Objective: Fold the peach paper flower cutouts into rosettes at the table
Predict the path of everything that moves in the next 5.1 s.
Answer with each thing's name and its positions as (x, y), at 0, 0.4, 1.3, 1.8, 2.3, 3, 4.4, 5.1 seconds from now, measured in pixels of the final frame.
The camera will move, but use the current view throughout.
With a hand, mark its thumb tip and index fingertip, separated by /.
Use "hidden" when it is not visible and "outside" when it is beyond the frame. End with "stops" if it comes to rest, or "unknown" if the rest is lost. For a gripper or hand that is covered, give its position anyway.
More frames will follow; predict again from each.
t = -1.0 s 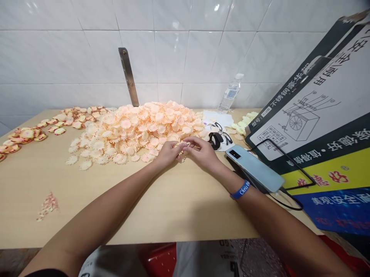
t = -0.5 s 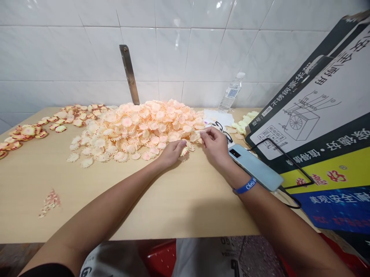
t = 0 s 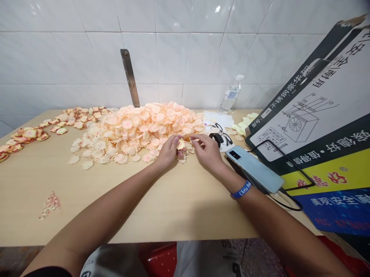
left hand: (180, 135)/(184, 139) (181, 141)/(184, 140) (182, 140)/(179, 152) (180, 138)/(176, 152) (186, 143)/(187, 142) (175, 135)/(175, 137) (186, 149)/(185, 139) (182, 143)/(181, 151)
right hand: (193, 140)/(188, 138) (188, 145)/(182, 142) (185, 146)/(187, 144) (183, 148)/(188, 157) (186, 144)/(191, 154) (187, 144)/(192, 154) (189, 146)/(191, 154) (187, 147)/(187, 153)

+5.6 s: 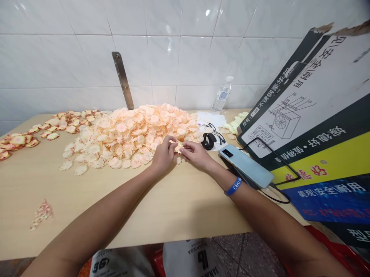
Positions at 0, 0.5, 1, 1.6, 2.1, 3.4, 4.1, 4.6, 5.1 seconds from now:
left hand: (176, 144)/(176, 143) (180, 145)/(183, 148) (164, 137)/(166, 145) (171, 141)/(168, 134) (181, 146)/(180, 143) (171, 144)/(168, 147) (182, 149)/(176, 155) (180, 145)/(174, 150) (163, 139)/(163, 137)
right hand: (178, 149)/(179, 152) (181, 145)/(183, 151) (181, 147)/(186, 151) (185, 144)/(183, 146) (182, 145)/(178, 141) (180, 152)/(177, 155) (181, 147)/(179, 146) (180, 149)/(181, 149) (181, 153)/(177, 156)

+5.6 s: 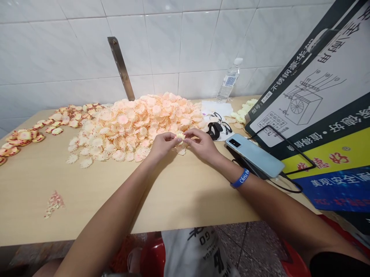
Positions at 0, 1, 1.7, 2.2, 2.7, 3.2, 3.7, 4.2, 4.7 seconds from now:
stack of peach paper flower cutouts: (180, 136) (180, 138) (180, 137) (179, 141) (181, 139) (180, 139) (180, 146) (180, 136) (179, 137)
left hand: (185, 139)/(177, 143) (175, 131)/(176, 132) (184, 138)/(175, 143) (166, 129)/(165, 129) (183, 139)/(180, 144) (186, 141)/(176, 142) (164, 128)/(163, 134) (185, 139)/(183, 144) (184, 142)/(170, 145)
right hand: (182, 139)/(183, 138) (185, 139)/(184, 142) (183, 140)/(184, 142) (183, 144)/(180, 148) (182, 140)/(182, 138) (182, 142)/(183, 142) (184, 146)/(182, 151) (185, 138)/(183, 139) (183, 140)/(182, 140)

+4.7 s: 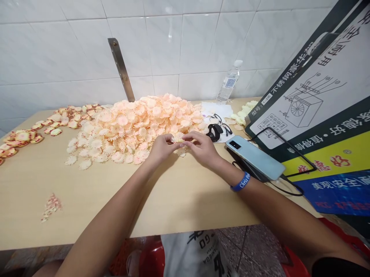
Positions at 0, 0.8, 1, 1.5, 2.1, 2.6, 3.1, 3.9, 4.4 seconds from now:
stack of peach paper flower cutouts: (179, 138) (179, 140) (175, 145) (183, 145) (182, 139) stops
left hand: (184, 144)/(170, 146) (180, 136)/(172, 141) (169, 132)/(166, 137) (185, 141)/(185, 143) (186, 143)/(176, 149) (184, 138)/(179, 145) (181, 133)/(181, 141) (175, 135)/(175, 141) (186, 142)/(184, 146)
right hand: (183, 142)/(183, 142) (184, 143)/(183, 148) (182, 149)/(181, 154) (186, 139)/(185, 142) (184, 140)/(184, 139) (184, 141)/(185, 144) (186, 141)/(183, 143) (181, 141)/(184, 149) (182, 142)/(187, 151)

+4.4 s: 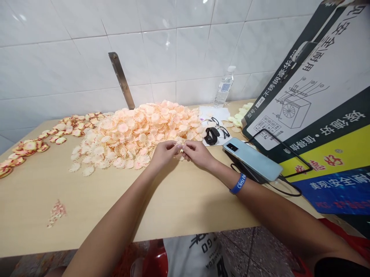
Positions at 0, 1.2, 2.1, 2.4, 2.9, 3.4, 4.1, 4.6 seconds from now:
left hand: (184, 146)/(182, 150) (187, 149)/(185, 145) (184, 145)/(182, 148) (179, 144)/(177, 148) (178, 144)/(180, 144) (179, 148)/(182, 147) (163, 137)/(166, 133) (185, 149)/(189, 149)

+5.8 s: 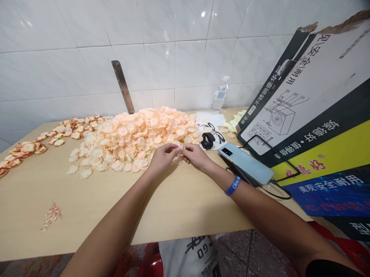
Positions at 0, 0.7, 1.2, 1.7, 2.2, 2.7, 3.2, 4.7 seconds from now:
left hand: (180, 149)/(180, 151) (165, 143)/(164, 141) (173, 144)/(173, 142) (180, 149)/(179, 152) (167, 141)/(167, 143) (170, 144)/(171, 146) (117, 163)/(123, 158) unknown
right hand: (177, 149)/(184, 155) (178, 148)/(183, 154) (178, 147)/(186, 153) (178, 148)/(183, 155) (179, 147)/(182, 150) (183, 146)/(181, 148) (182, 154)/(173, 149) (179, 155)/(173, 152)

